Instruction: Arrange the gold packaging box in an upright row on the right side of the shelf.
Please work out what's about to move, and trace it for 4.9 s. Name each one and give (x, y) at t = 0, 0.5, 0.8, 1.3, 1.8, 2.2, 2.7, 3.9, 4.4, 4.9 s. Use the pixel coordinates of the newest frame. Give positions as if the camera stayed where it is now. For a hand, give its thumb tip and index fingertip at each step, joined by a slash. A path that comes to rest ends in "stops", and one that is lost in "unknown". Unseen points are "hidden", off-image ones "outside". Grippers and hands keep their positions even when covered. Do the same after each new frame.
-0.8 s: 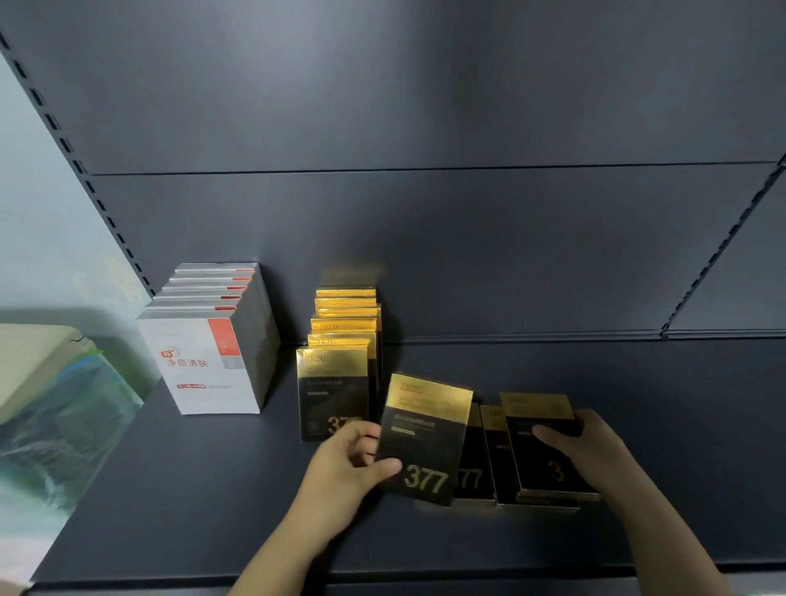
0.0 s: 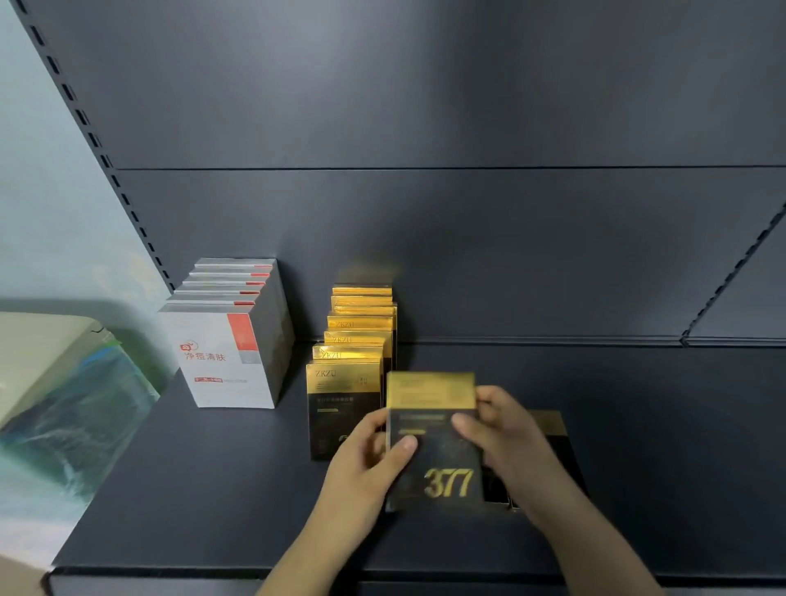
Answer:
black and gold 377 box: (427, 440) (336, 427) hidden hidden hidden hidden hidden hidden hidden hidden
black and gold 377 box: (434, 442) (339, 431) (339, 428) (339, 428) (339, 428) hidden hidden hidden hidden hidden
black and gold 377 box: (494, 484) (494, 484) (494, 484) (461, 442) (419, 461) (311, 444) (346, 387) (362, 385) stops
black and gold 377 box: (555, 452) (555, 452) (532, 449) (538, 445) (510, 441) (363, 456) (347, 443) (361, 429) stops
left hand: (415, 443)/(410, 416) (335, 434)/(308, 413) (408, 463)/(407, 441) (450, 456)/(437, 414) (400, 442)/(396, 411) (308, 438)/(289, 408) (346, 412)/(342, 381) (305, 324)/(330, 318) (324, 318)/(354, 323) (298, 355)/(319, 345)
right hand: (452, 418)/(451, 402) (512, 425)/(545, 400) (510, 452)/(554, 422) (562, 431)/(553, 408) (536, 424)/(520, 399) (389, 442)/(384, 418) (337, 419)/(375, 366) (421, 328)/(399, 330) (404, 320)/(371, 333) (420, 342)/(395, 347)

